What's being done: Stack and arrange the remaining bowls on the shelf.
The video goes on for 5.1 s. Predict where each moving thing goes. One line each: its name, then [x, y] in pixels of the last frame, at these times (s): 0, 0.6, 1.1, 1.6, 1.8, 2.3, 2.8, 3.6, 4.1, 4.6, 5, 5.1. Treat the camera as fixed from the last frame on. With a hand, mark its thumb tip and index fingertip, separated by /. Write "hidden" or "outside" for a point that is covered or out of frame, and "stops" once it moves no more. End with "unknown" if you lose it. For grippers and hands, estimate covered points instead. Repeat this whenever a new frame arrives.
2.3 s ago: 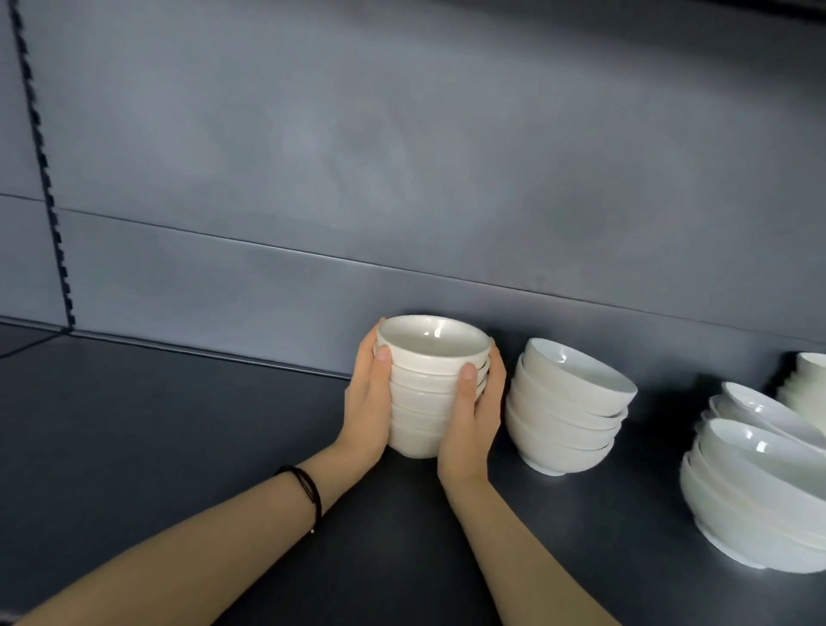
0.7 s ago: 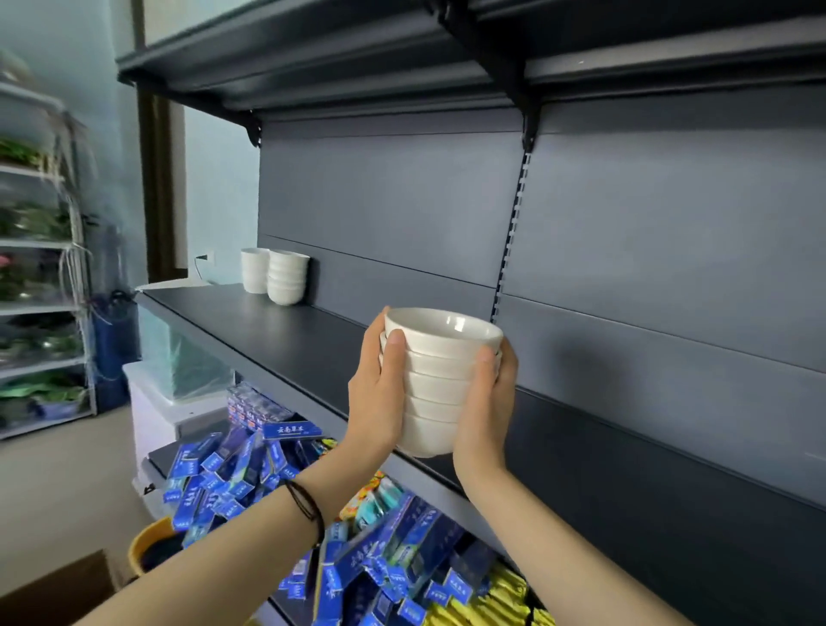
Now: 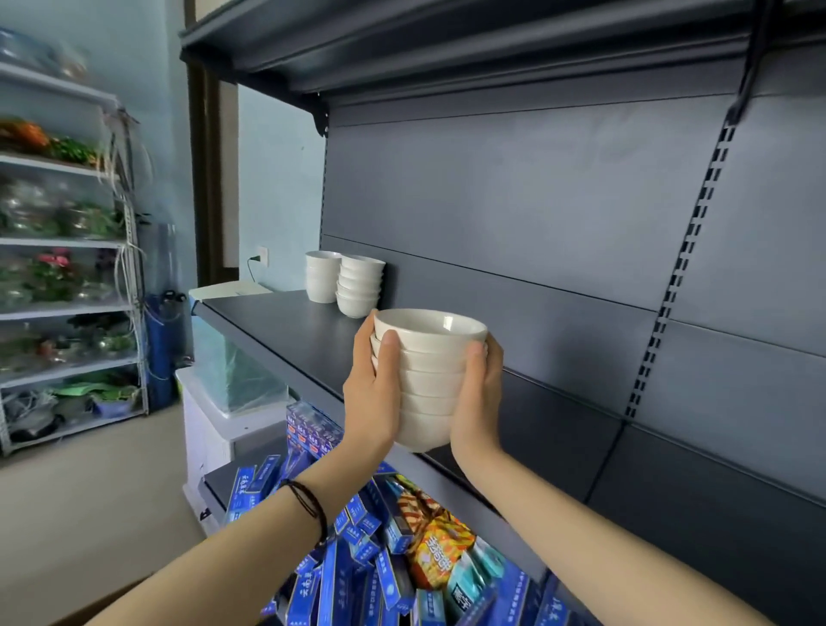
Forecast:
stack of five cream bowls: [426, 378] [392, 328] [395, 309] [401, 302] stops
left hand: [384, 329]/[375, 307] [363, 295]/[359, 280] [369, 280]/[374, 274] [373, 276]/[384, 274] [375, 280]/[385, 273] [387, 297]/[394, 285] [513, 393]/[533, 368] outside outside outside outside outside
right hand: [475, 342]/[469, 325] [417, 300]/[416, 296] [410, 286]/[420, 283] [408, 282]/[425, 281] [407, 281]/[427, 280] [426, 316]/[437, 310] [565, 411]/[603, 395] outside unknown

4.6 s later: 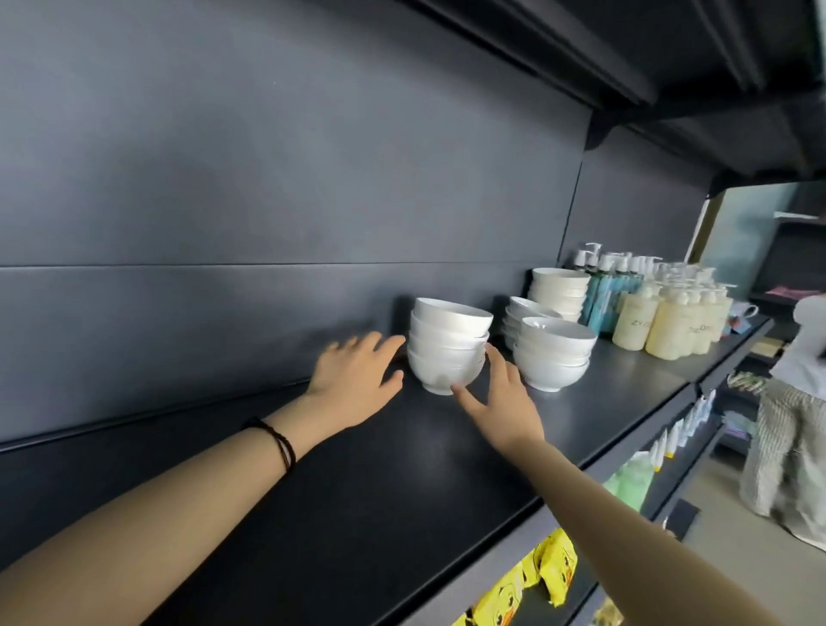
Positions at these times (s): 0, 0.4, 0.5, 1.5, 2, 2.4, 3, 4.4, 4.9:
stack of four white bowls: [448, 345] [445, 347] [442, 347] [413, 357] [237, 427] outside hidden hidden hidden
left hand: [402, 363]/[401, 327] [424, 293]/[415, 281] [417, 293]/[419, 286] [400, 308]/[397, 320] [147, 362]/[172, 361] unknown
right hand: [452, 382]/[484, 342] [477, 315]/[491, 296] [484, 309]/[486, 294] [476, 315]/[458, 297] [325, 348]/[265, 339] outside unknown

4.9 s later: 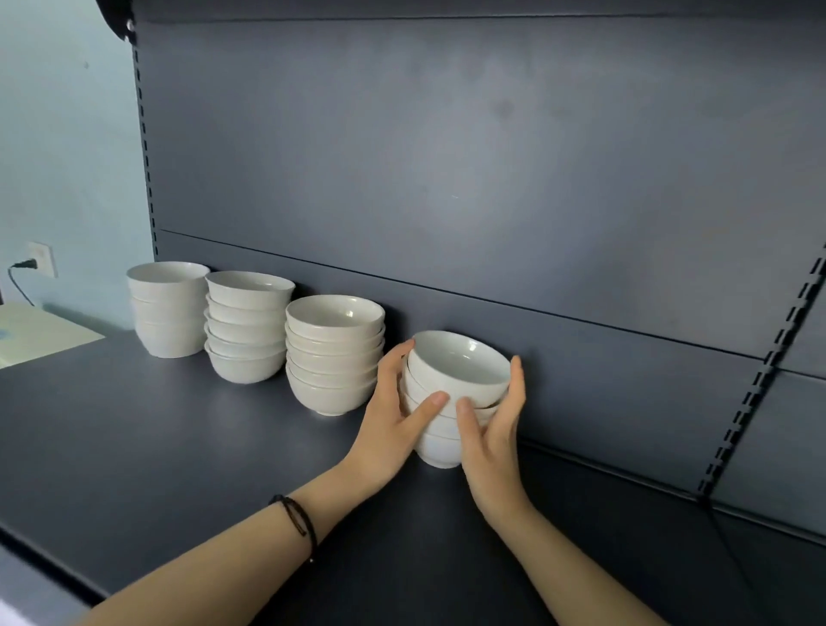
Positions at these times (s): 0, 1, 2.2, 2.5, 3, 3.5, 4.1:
stack of four white bowls: [452, 398] [441, 385] stops
left hand: [445, 392]/[417, 340] [507, 488]/[504, 480] unknown
right hand: [460, 397]/[515, 354] [553, 473]/[559, 450] unknown

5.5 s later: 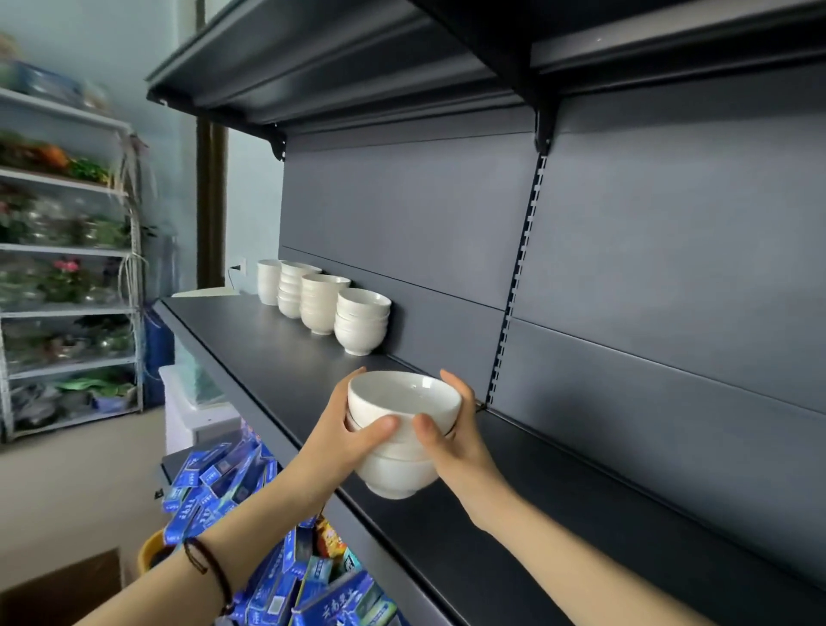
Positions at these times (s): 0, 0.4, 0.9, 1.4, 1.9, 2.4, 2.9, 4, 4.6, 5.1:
stack of three white bowls: [401, 432] [365, 383] [378, 363] [402, 353] [406, 347] stops
left hand: [404, 421]/[377, 373] [361, 367]/[352, 339] [367, 350]/[364, 324] [390, 341]/[389, 324] [384, 338]/[383, 325] [421, 409]/[433, 409] [651, 602]/[697, 544] unknown
right hand: [414, 424]/[436, 369] [365, 369]/[394, 339] [371, 354]/[401, 334] [396, 354]/[427, 330] [401, 346]/[441, 334] [455, 430]/[481, 407] outside unknown

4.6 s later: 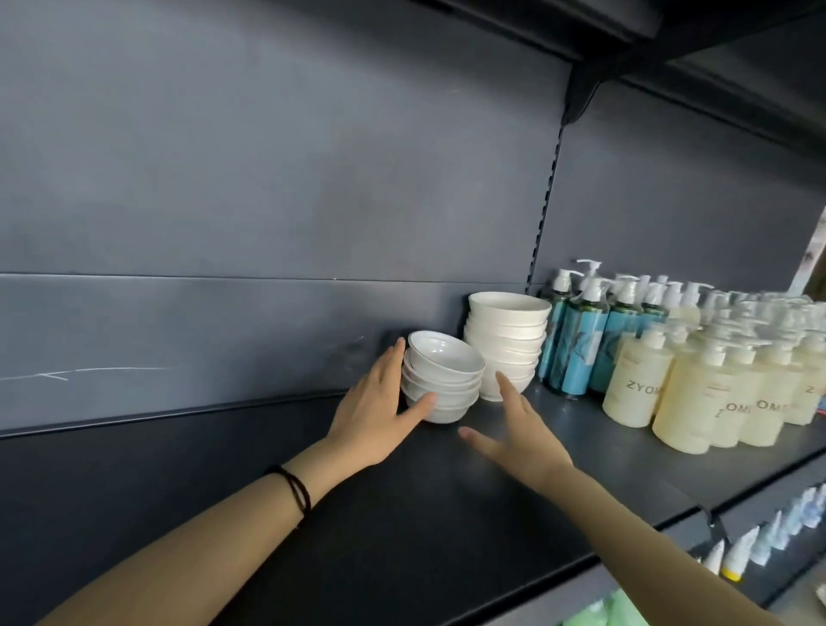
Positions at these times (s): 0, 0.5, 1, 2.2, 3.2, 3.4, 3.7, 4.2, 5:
stack of small shallow white bowls: [441, 376] [448, 372] [441, 395] hidden hidden hidden hidden hidden hidden
left hand: [435, 392]/[400, 333] [445, 351]/[419, 328] [435, 370]/[412, 343] unknown
right hand: [456, 430]/[497, 368] [444, 399]/[479, 345] [448, 390]/[456, 347] unknown

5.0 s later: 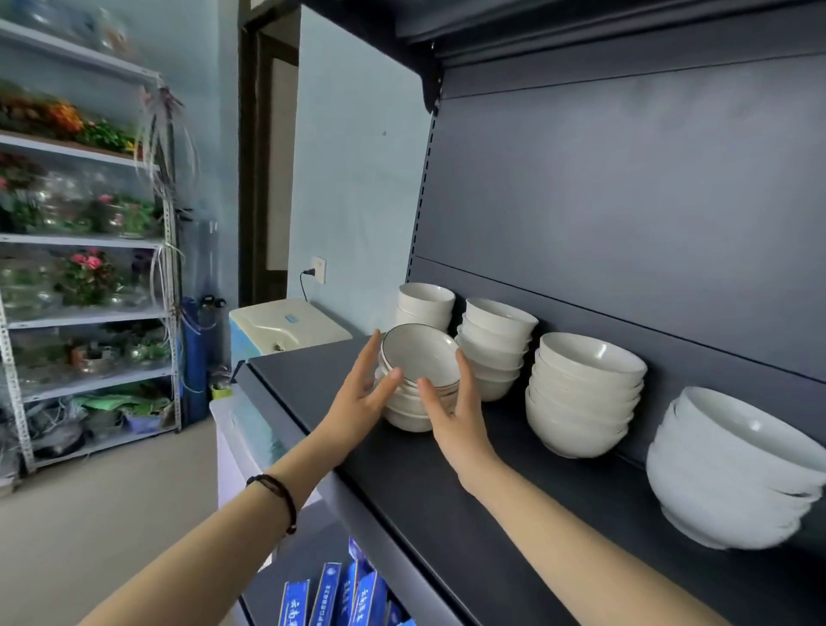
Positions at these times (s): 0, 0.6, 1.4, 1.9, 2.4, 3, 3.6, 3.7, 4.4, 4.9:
stack of small shallow white bowls: [418, 377] [411, 355] [424, 378] hidden hidden hidden hidden hidden hidden hidden
left hand: [411, 367]/[387, 325] [408, 342]/[388, 324] [704, 572]/[656, 543] unknown
right hand: [416, 378]/[455, 344] [410, 344]/[439, 337] [790, 614]/[789, 623] unknown

